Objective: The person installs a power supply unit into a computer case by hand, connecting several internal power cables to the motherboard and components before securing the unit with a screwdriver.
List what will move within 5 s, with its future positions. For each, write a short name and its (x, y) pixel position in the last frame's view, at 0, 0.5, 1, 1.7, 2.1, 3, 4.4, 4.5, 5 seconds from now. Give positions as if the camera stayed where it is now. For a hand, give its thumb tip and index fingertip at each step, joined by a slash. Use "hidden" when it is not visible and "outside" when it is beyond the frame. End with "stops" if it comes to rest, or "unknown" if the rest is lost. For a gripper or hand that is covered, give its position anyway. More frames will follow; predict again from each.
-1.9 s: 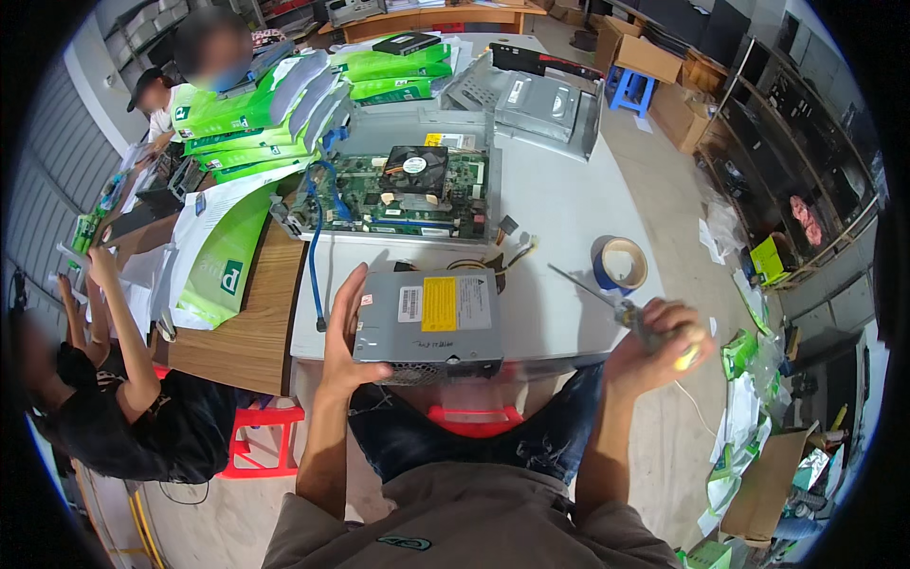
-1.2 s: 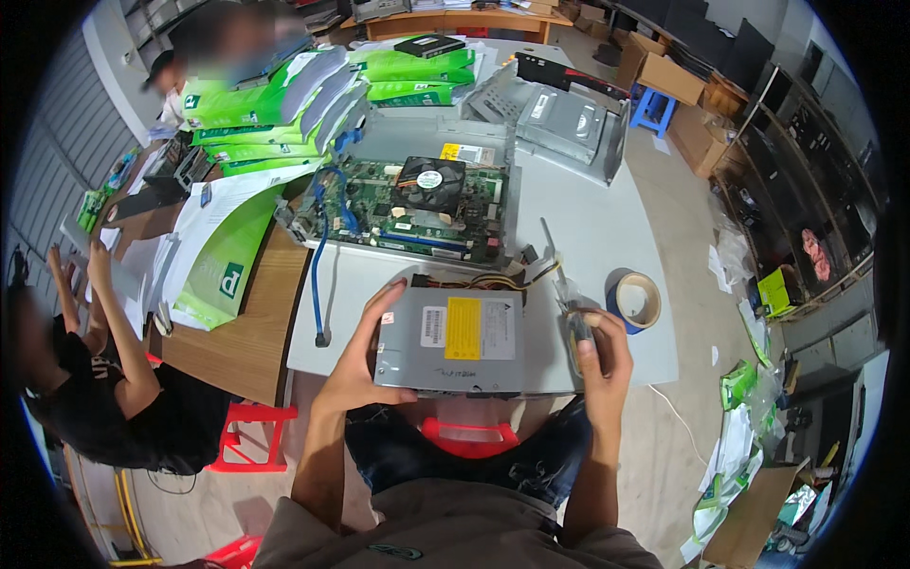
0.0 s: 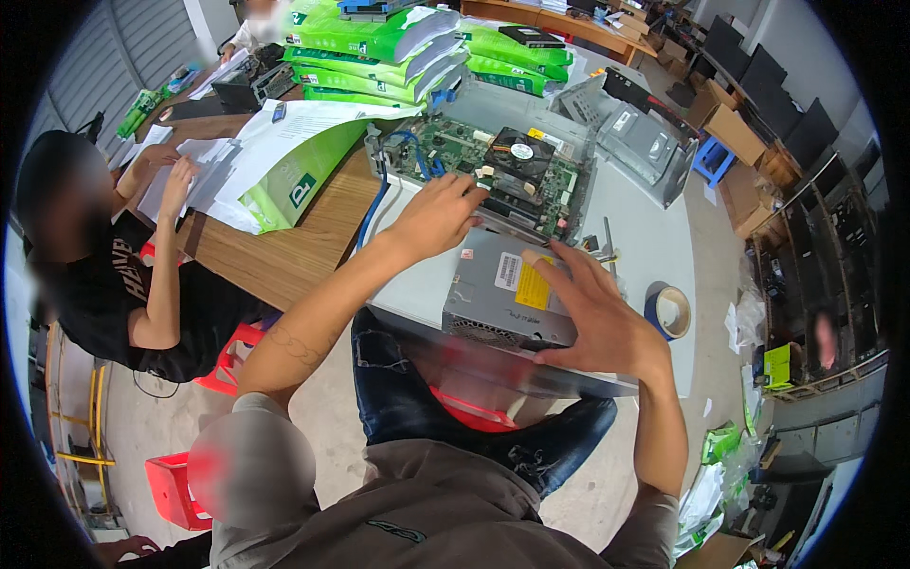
grey power supply unit with yellow label and cables: (515, 289) (479, 308) (495, 438) (547, 450) (576, 436) (734, 361) (734, 363) (734, 360) (741, 273)
open computer case with motherboard: (491, 164) (489, 165) (476, 215) (486, 227) stops
blue SATA cable: (382, 188) (382, 188) (382, 188) (356, 192) (368, 165) (392, 164) stops
left hand: (475, 220)/(483, 198) (491, 220)/(481, 202) (447, 241)/(430, 247) (351, 211)/(348, 208) (359, 166)/(359, 171) (393, 77)/(400, 70) (504, 322)/(500, 308) (511, 320)/(504, 311) (469, 323)/(462, 306)
right hand: (545, 358)/(538, 257) (506, 384)/(523, 281) (544, 500)/(547, 382) (574, 495)/(582, 422) (635, 476)/(613, 423) (710, 422)/(686, 371) (713, 431)/(707, 369) (717, 428)/(709, 365) (756, 369)/(749, 307)

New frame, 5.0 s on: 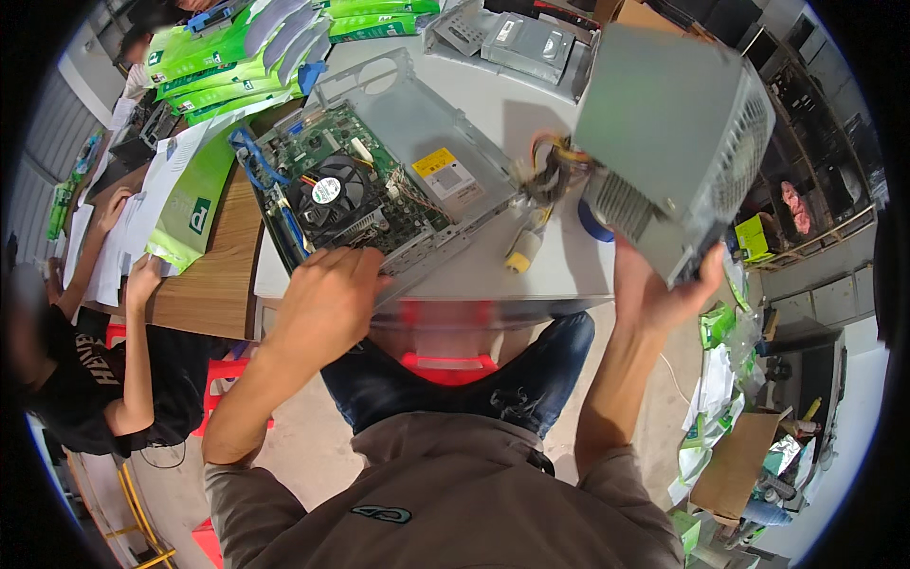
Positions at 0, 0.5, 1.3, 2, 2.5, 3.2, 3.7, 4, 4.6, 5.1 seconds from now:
grey power supply unit with yellow label and cables: (673, 145) (430, 141) (629, 65) (645, 127) (671, 131) (709, 140) (724, 115) (716, 83) (527, 16) (473, 52)
open computer case with motherboard: (377, 174) (361, 204) (362, 191) (365, 222) (384, 195) (367, 206) (353, 206) (358, 200) (359, 194) (341, 202)
left hand: (381, 286)/(367, 271) (329, 306)/(312, 292) (346, 297)/(322, 297) (255, 256)/(240, 279) (294, 188)/(296, 179) (467, 265)/(460, 253) (391, 301)/(369, 304) (340, 291)/(309, 301) (310, 285)/(289, 287) (356, 169)/(356, 157)
right hand: (725, 252)/(698, 183) (512, 172)/(499, 95) (735, 152)/(683, 100) (703, 195)/(667, 151) (713, 208)/(678, 152) (742, 226)/(718, 166) (764, 204)/(735, 134) (771, 164)/(728, 105) (595, 68)/(520, 30) (562, 78)/(490, 53)

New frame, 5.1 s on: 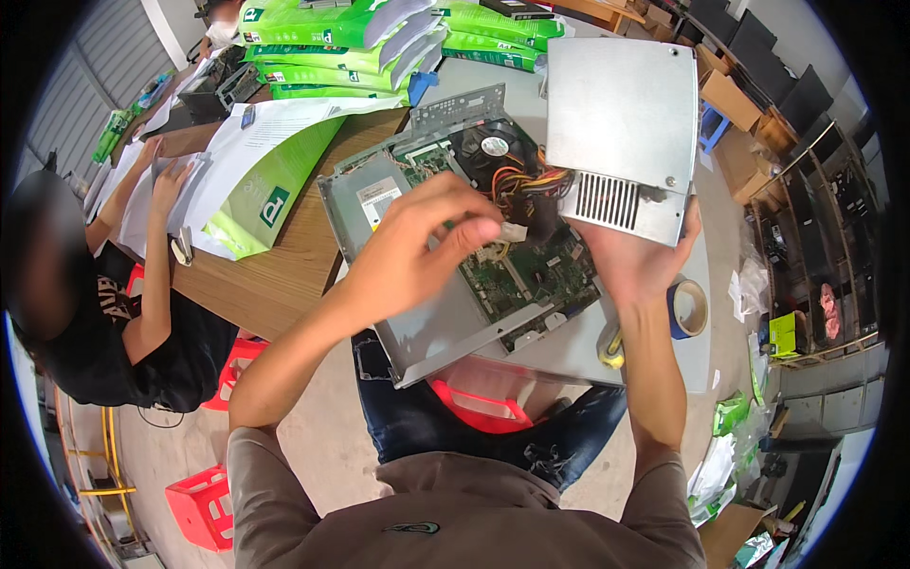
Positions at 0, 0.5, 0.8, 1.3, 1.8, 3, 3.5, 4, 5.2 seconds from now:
grey power supply unit with yellow label and cables: (623, 135) (423, 216) (368, 249) (319, 238) (357, 283) (387, 290) (383, 305) (391, 313) (381, 305)
left hand: (496, 235)/(493, 217) (349, 285)/(333, 92) (308, 324)/(309, 192) (252, 327)/(279, 268) (268, 347)/(272, 269) (268, 284)/(295, 235) (259, 286)/(284, 245) (303, 267)/(343, 212) (345, 381)/(297, 292)
right hand: (702, 196)/(634, 138) (514, 231)/(487, 78) (400, 266)/(341, 127) (454, 223)/(477, 191) (477, 220)/(469, 196) (503, 247)/(468, 228) (504, 249)/(495, 226) (516, 241)/(511, 221) (531, 204)/(515, 170)

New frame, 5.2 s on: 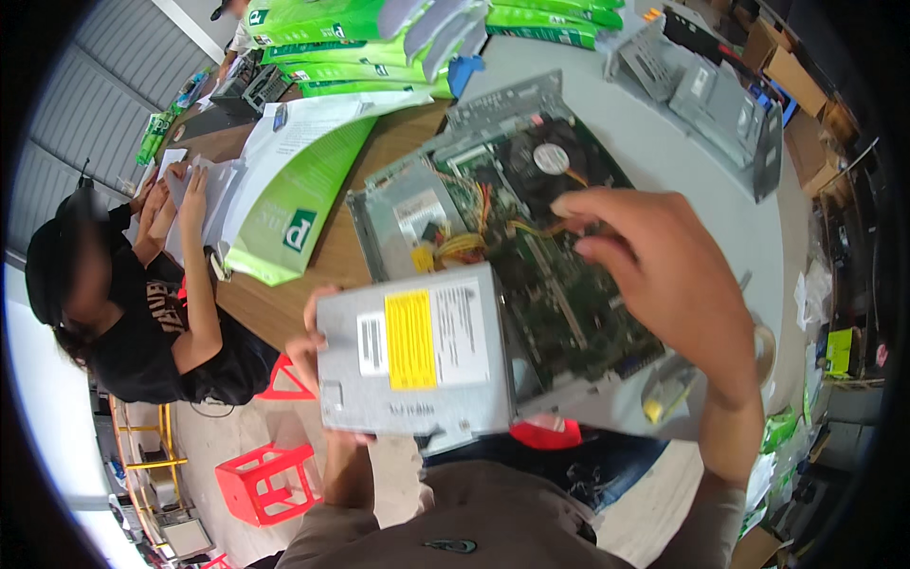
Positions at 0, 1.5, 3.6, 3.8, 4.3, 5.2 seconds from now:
grey power supply unit with yellow label and cables: (414, 353) (442, 353) (438, 368) (438, 365) (438, 362) (441, 375)
left hand: (372, 434)/(321, 339) (361, 411)/(365, 371) (391, 427)/(374, 398) (400, 416)/(363, 398) (361, 395)/(364, 362) (422, 437)/(352, 377)
right hand: (594, 248)/(574, 203) (496, 267)/(482, 245) (489, 154)/(503, 152) (514, 138)/(505, 138) (518, 160)/(526, 155) (501, 221)/(513, 171)

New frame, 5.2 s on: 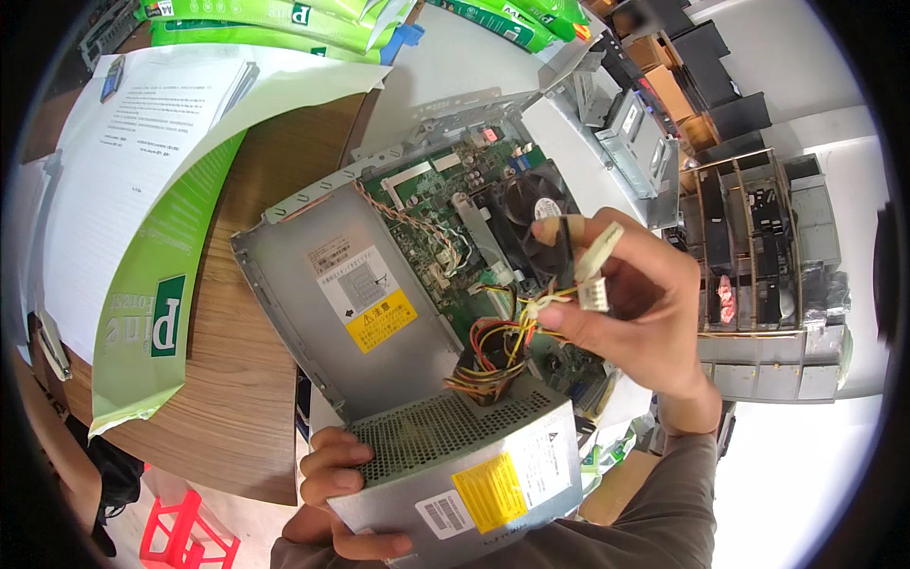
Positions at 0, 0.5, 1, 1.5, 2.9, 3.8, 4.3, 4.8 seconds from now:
grey power supply unit with yellow label and cables: (458, 477) (464, 480) (449, 467) (444, 491) (452, 485) stops
left hand: (450, 530)/(394, 538) (422, 525)/(395, 540) (403, 568)/(376, 552) (361, 556)/(344, 558) (428, 565)/(380, 551) (413, 518)/(376, 505) (420, 527)/(384, 521) (399, 524)/(349, 485)
right hand: (543, 322)/(560, 258) (555, 333)/(571, 254) (548, 365)/(504, 218) (552, 299)/(481, 263) (461, 338)/(417, 269) (551, 343)/(545, 313) (603, 417)/(599, 314) (650, 379)/(611, 291)

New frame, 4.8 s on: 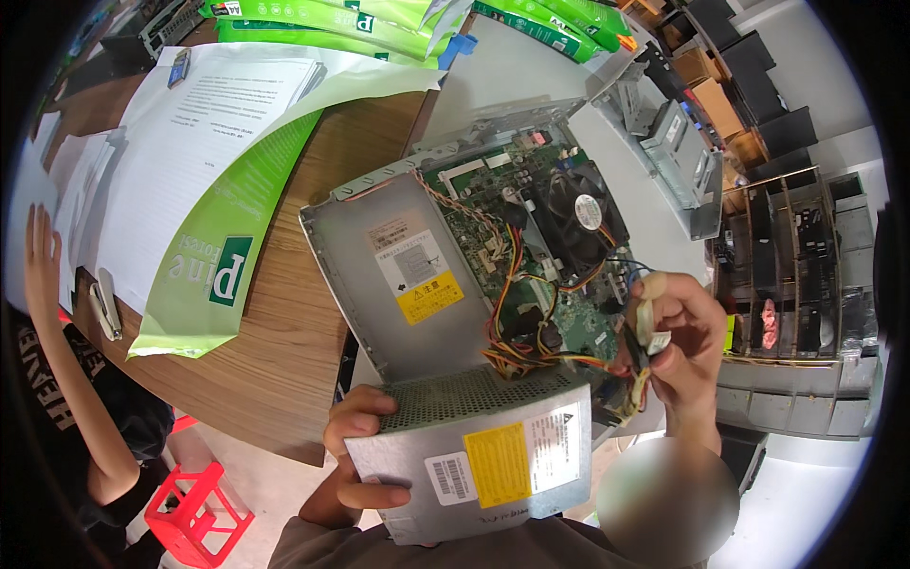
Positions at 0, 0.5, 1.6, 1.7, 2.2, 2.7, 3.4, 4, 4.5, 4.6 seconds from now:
left hand: (417, 495)/(376, 446) (421, 510)/(362, 471) (483, 269)/(476, 214) (476, 274)/(478, 221) (446, 272)/(470, 249) (476, 307)/(468, 272) (464, 284)/(516, 265) (469, 300)/(508, 282) (467, 269)/(496, 246) (466, 260)/(490, 242)
right hand: (668, 359)/(639, 280) (665, 378)/(648, 314) (614, 343)/(608, 296) (614, 345)/(607, 299) (613, 351)/(604, 306) (601, 367)/(598, 341) (582, 338)/(583, 310) (575, 367)/(561, 356) (563, 401)/(561, 376) (557, 397)/(557, 376)

